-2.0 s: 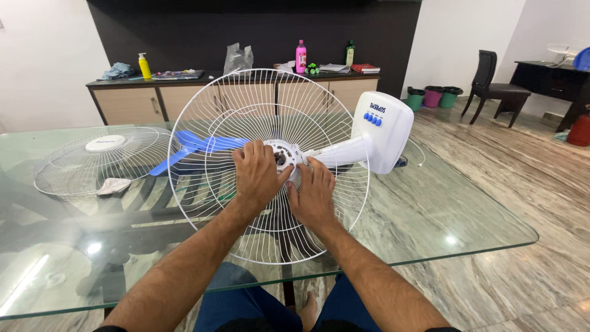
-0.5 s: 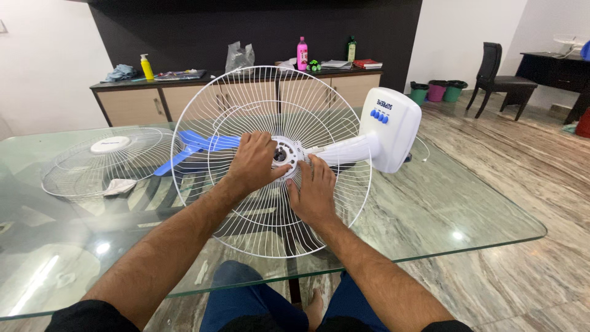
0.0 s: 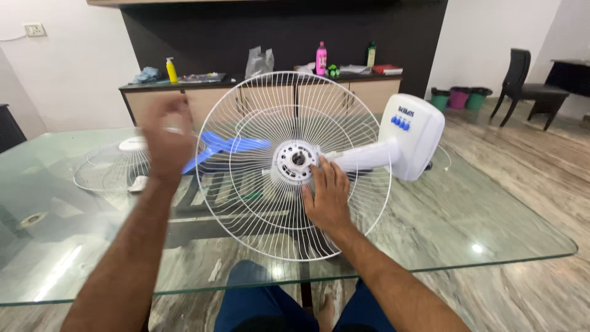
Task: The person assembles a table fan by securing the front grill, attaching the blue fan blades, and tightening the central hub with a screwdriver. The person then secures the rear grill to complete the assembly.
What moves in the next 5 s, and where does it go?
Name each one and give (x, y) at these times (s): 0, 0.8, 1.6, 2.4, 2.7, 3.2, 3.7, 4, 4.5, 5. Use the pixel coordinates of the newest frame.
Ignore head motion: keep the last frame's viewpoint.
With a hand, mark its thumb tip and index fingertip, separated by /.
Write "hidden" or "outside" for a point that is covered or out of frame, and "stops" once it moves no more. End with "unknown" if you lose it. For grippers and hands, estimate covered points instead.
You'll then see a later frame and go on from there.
white table fan with rear wire grille: (312, 161) (307, 160) (312, 162) (301, 167) stops
green-handled screwdriver: (251, 196) (179, 171) (305, 168) (333, 160) (329, 157) (335, 154) (337, 156) (337, 158) (416, 136) (394, 150)
left hand: (188, 110)/(187, 107) (179, 181)/(175, 178) (298, 170)/(294, 149) (290, 175)/(285, 151) (292, 174)/(284, 148) (286, 174)/(281, 146) (289, 181)/(281, 149) (294, 175)/(282, 150) (291, 174)/(285, 157) (289, 174)/(282, 159)
right hand: (304, 191)/(313, 169) (302, 190)/(310, 167) (312, 168)/(306, 163) (326, 156)/(325, 157) (321, 156)/(322, 158) (331, 150)/(334, 145) (339, 157)/(342, 146) (338, 159)/(339, 144) (401, 140)/(416, 134) (379, 141)/(388, 147)

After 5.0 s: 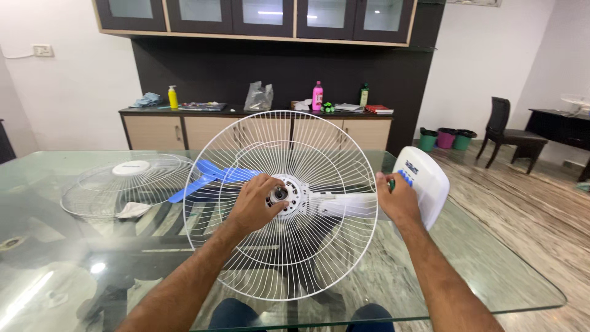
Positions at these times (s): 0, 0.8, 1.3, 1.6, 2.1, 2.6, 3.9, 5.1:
white table fan with rear wire grille: (299, 198) (296, 198) (296, 198) (298, 195) (299, 200) (312, 192) stops
blue three-blade fan propeller: (214, 175) (214, 175) (228, 164) (226, 167) (193, 176) (266, 137) (298, 171) (298, 181)
green-handled screwdriver: (391, 184) (375, 182) (394, 183) (392, 183) (371, 182) (357, 195) (306, 208) (300, 224)
left hand: (288, 204)/(281, 188) (188, 219)/(182, 205) (196, 207)/(185, 201) (198, 212)/(187, 206) (153, 187)/(157, 194) (192, 226)/(193, 226) (287, 221)/(285, 192) (285, 234)/(283, 202)
right hand: (377, 175)/(385, 180) (364, 184)/(380, 176) (378, 177)/(388, 181) (379, 177)/(384, 181) (355, 179)/(361, 177) (343, 182)/(333, 185) (294, 209)/(317, 174) (292, 222)/(294, 195)

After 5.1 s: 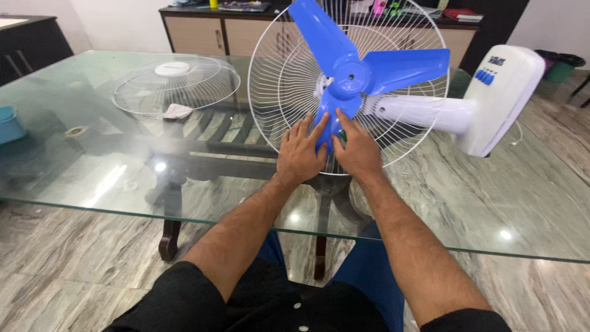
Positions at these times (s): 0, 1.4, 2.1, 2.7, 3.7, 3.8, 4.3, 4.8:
blue three-blade fan propeller: (350, 77) (345, 106) (353, 88) (350, 91) (358, 88) (358, 94) (363, 87) (352, 89)
green-handled screwdriver: (342, 136) (335, 168) (336, 154) (338, 165) (344, 160) (344, 165) (353, 159) (335, 160)
left hand: (324, 144)/(326, 110) (327, 157)/(329, 117) (328, 150)/(336, 112) (330, 163)/(333, 123) (335, 158)/(338, 123) (337, 157)/(337, 124) (337, 156)/(339, 123) (323, 153)/(326, 120)
right hand: (333, 132)/(339, 102) (333, 173)/(330, 143) (333, 155)/(339, 121) (337, 164)/(339, 136) (343, 160)/(342, 136) (343, 163)/(341, 138) (347, 158)/(346, 134) (334, 159)/(332, 132)

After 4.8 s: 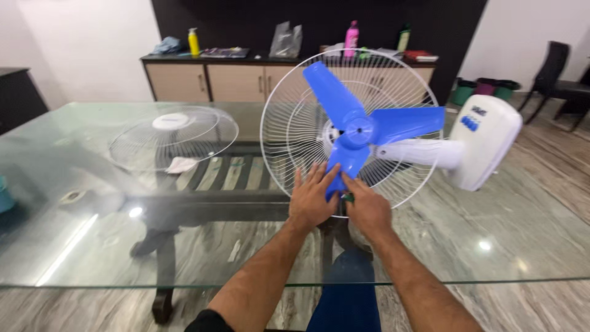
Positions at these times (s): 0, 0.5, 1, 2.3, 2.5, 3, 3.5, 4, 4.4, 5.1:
blue three-blade fan propeller: (359, 130) (364, 126) (367, 126) (348, 212) (355, 255) (347, 178) (357, 154) (354, 128) (353, 141) (403, 201)
green-handled screwdriver: (348, 197) (352, 196) (355, 196) (338, 307) outside (329, 249) (339, 220) (338, 203) (350, 217) (397, 174)
left hand: (337, 192)/(337, 160) (342, 192)/(341, 160) (345, 190)/(345, 159) (332, 279)/(336, 244) (341, 319)/(345, 280) (327, 244)/(333, 215) (335, 210)/(339, 183) (331, 195)/(332, 165) (334, 214)/(332, 179) (360, 193)/(347, 164)
right hand: (347, 196)/(343, 171) (348, 191)/(349, 169) (352, 190)/(352, 171) (346, 305)/(343, 269) outside/(339, 306) (334, 252)/(329, 230) (343, 220)/(340, 199) (347, 208)/(337, 185) (355, 219)/(338, 198) (391, 155)/(369, 164)

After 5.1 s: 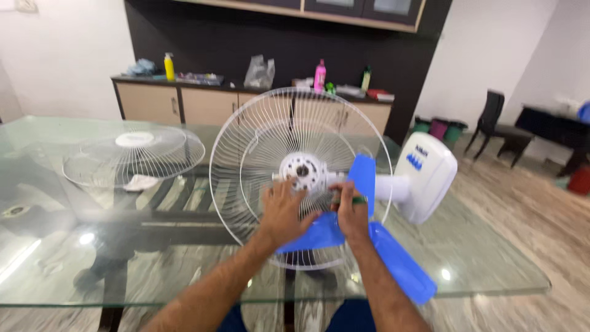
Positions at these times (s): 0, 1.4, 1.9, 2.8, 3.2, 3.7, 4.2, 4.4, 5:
blue three-blade fan propeller: (361, 226) (300, 163) (304, 160) (305, 162) (305, 159) (305, 161) (307, 166) (304, 162) (302, 160)
green-handled screwdriver: (356, 200) (330, 200) (330, 202) (328, 207) (328, 207) (328, 210) (328, 213) (328, 214) (325, 210)
left hand: (320, 217)/(309, 188) (282, 180)/(268, 181) (287, 179)/(274, 182) stops
right hand: (350, 182)/(331, 189) (315, 192)/(321, 174) (315, 195)/(320, 184) (316, 196)/(319, 185) (315, 195)/(318, 186) (317, 196)/(318, 184) (319, 199)/(320, 188) (317, 198)/(319, 187) (314, 197)/(316, 184)

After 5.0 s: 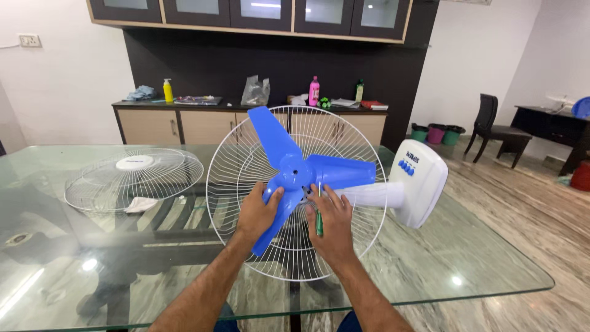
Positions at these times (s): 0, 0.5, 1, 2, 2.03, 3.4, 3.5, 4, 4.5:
green-handled screwdriver: (319, 219) (323, 218) (321, 218) (326, 220) (326, 220) (313, 222) (315, 218) (303, 214) (303, 211)
left hand: (281, 187)/(269, 191) (281, 187)/(271, 193) (281, 190)/(270, 195) (284, 188)/(273, 196) (285, 188)/(273, 196) (282, 191)/(267, 193) (282, 193)/(264, 195) (294, 195)/(287, 172) (292, 194)/(287, 172)
right hand: (307, 207)/(309, 194) (312, 208)/(314, 196) (309, 208)/(311, 197) (314, 208)/(315, 197) (314, 209)/(315, 197) (305, 211)/(311, 196) (306, 210)/(312, 194) (294, 213)/(298, 189) (295, 211)/(298, 188)

